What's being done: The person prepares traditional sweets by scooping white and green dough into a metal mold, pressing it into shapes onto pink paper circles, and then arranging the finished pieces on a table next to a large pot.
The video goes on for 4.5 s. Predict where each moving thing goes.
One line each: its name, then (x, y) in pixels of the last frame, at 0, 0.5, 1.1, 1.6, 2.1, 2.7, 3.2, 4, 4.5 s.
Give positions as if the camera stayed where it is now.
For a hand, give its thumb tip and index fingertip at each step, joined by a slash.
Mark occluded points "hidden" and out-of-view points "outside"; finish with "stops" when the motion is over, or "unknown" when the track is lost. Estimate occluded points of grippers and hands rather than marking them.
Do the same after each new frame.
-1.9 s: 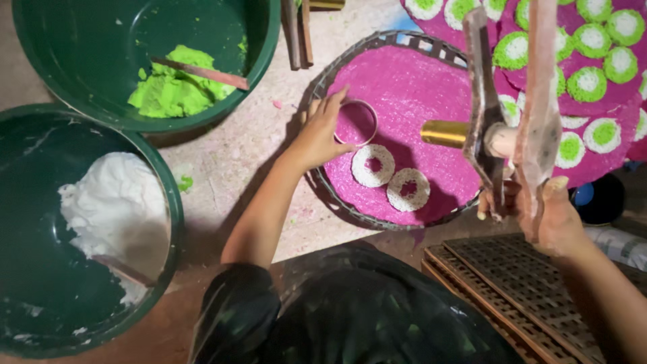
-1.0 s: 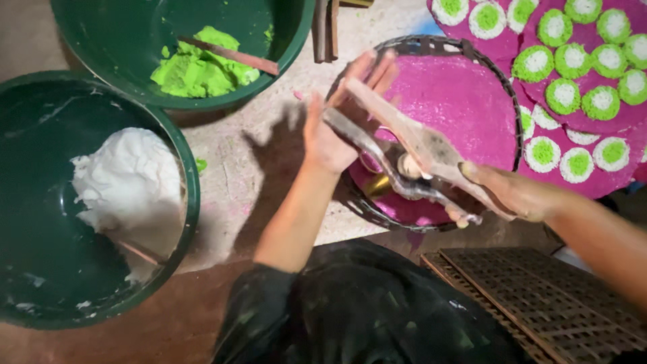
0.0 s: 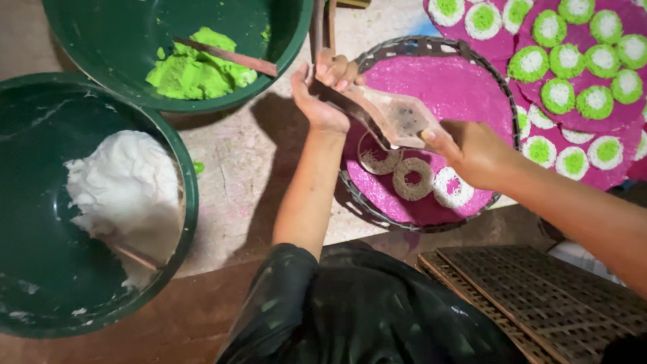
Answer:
wooden dough press with brass nozzle: (396, 123) (432, 125) (519, 110) (450, 116) (396, 95) (386, 85) (483, 75) (547, 142) (556, 146)
small pale ring mold: (380, 153) (380, 153) (381, 120) (389, 112) (389, 112) (389, 112) (389, 112) (385, 98) (396, 68)
left hand: (304, 65)/(321, 76) (339, 82)/(369, 78) (380, 151)/(368, 84) (378, 63)/(385, 79) (299, 30)/(328, 50) (300, 19)/(325, 41) (394, 55)/(387, 47) (378, 120)/(377, 93) (398, 94)/(372, 33)
right hand: (426, 131)/(433, 140) (474, 135)/(479, 154) (576, 142)/(508, 161) (494, 131)/(469, 170) (429, 99)/(433, 130) (422, 97)/(420, 107) (531, 88)/(507, 124) (563, 185)/(512, 183) (565, 194)/(518, 184)

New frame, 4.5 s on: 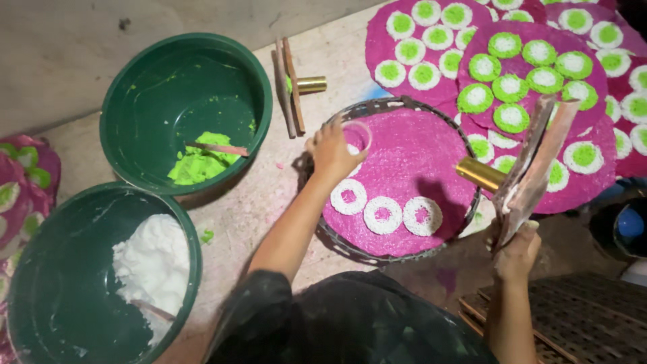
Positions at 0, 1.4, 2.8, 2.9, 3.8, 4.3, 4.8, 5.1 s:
wooden dough press with brass nozzle: (521, 180) (141, 347) (3, 329) (3, 326) (43, 311) outside outside outside
small pale ring mold: (354, 138) (357, 121) stops
long wooden spatula with white dough: (154, 309) hidden (144, 254) (148, 259) (81, 250) (92, 264) (129, 269) (124, 248)
left hand: (367, 156)/(335, 116) (188, 355)/(203, 315) (25, 313)/outside (25, 311)/outside (59, 308)/(33, 294) (9, 313)/outside (11, 304)/outside (32, 292)/outside
right hand: (540, 225)/(501, 221) (278, 298)/(279, 260) (151, 253)/(135, 261) (150, 258)/(133, 271) (52, 299)/(31, 301) (94, 273)/(44, 284) (106, 288)/(75, 287) (95, 268)/(77, 259)

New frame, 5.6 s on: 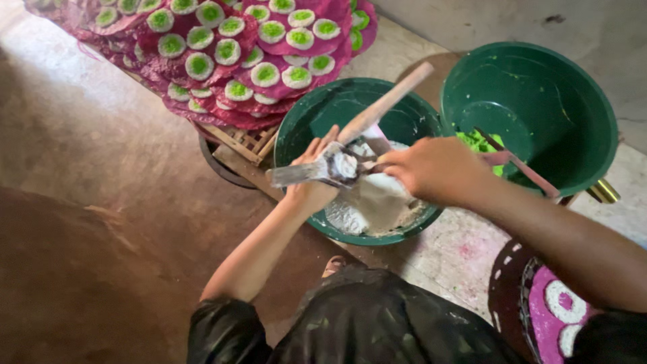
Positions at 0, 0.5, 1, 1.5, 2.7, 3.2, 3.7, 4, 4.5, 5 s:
wooden dough press with brass nozzle: (341, 162) (337, 166) (306, 139) (329, 130) (475, 303) outside outside outside outside outside
small pale ring mold: (638, 305) (638, 305) (638, 305) (638, 305) (638, 305) (638, 305) (638, 305) (638, 305) (589, 333) (607, 334)
round woven tray with pink liner: (581, 298) (581, 298) (581, 298) (581, 298) (581, 298) (616, 360) (591, 362) outside (640, 360) (640, 360)
long wooden spatula with white dough: (430, 162) (445, 164) (386, 166) (374, 183) (333, 209) stops
left hand: (351, 177)/(345, 141) (344, 180)/(342, 158) (319, 145)/(306, 119) (332, 146)/(324, 115) (471, 345)/(496, 317) (604, 292)/(622, 266) (516, 280)/(518, 264) (529, 340)/(536, 301) (554, 346)/(579, 328) (630, 278)/outside
right hand: (402, 181)/(391, 172) (408, 181)/(394, 171) (398, 179)/(384, 156) (374, 189)/(371, 170) (502, 334)/(528, 287) outside outside outside outside outside

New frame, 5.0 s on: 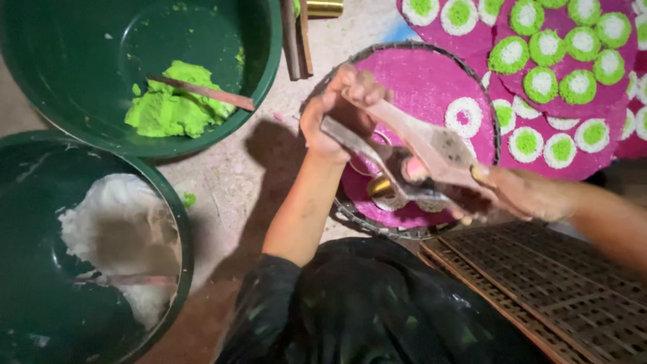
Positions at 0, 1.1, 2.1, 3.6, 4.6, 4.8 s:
wooden dough press with brass nozzle: (423, 162) (374, 125) (545, 151) (448, 114) (545, 131) (564, 148)
small pale ring mold: (370, 154) (370, 154) (379, 139) (416, 140) (403, 149) (406, 143)
left hand: (327, 100)/(349, 88) (281, 59)/(302, 65) (369, 166)/(375, 101) (376, 50)/(389, 65) (402, 176)/(402, 115) (404, 168)/(400, 103)
right hand: (472, 169)/(452, 201) (415, 146)/(423, 173) (608, 190)/(510, 184) (478, 131)/(478, 135) (584, 166)/(535, 181) (599, 190)/(532, 192)

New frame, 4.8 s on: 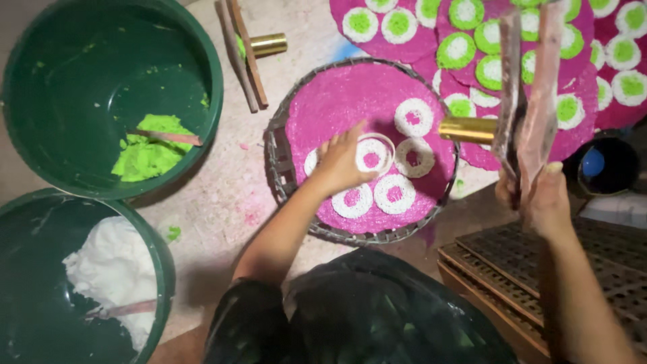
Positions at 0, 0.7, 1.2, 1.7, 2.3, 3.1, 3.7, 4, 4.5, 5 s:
wooden dough press with brass nozzle: (520, 131) (430, 202) outside outside outside outside (8, 319) outside outside outside
small pale ring mold: (373, 154) (356, 98) stops
long wooden spatula with white dough: (123, 309) (123, 309) (123, 309) (108, 276) (88, 232) (120, 291) (44, 243) (38, 212) (24, 241) (29, 222)
left hand: (378, 177)/(363, 118) (458, 230)/(465, 189) outside/(298, 349) outside outside outside (36, 312)/outside outside outside outside
right hand: (559, 165)/(505, 179) (486, 250)/(496, 192) outside/(384, 348) outside (68, 266)/(78, 253) (89, 325)/(72, 343) outside outside outside outside

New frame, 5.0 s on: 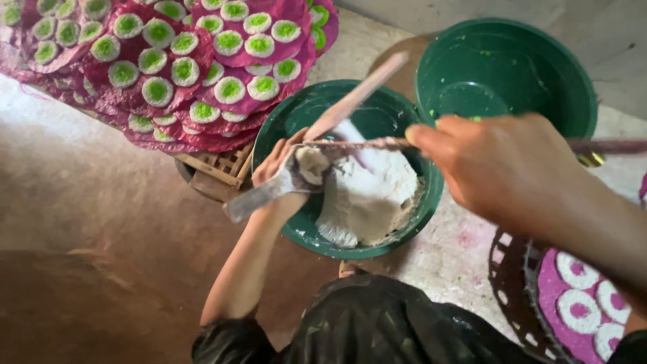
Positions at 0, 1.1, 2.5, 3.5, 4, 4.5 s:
wooden dough press with brass nozzle: (310, 162) (296, 130) (646, 348) outside (608, 335) outside
round woven tray with pink liner: (591, 298) (591, 298) (591, 298) (561, 284) outside outside
long wooden spatula with white dough: (465, 145) (360, 153) (391, 216) stops
left hand: (314, 163)/(313, 135) (309, 141)/(287, 108) outside/(614, 345) (487, 269)/(476, 242) (607, 233)/outside (640, 245)/outside
right hand: (457, 161)/(439, 152) (364, 162)/(355, 143) outside outside outside outside

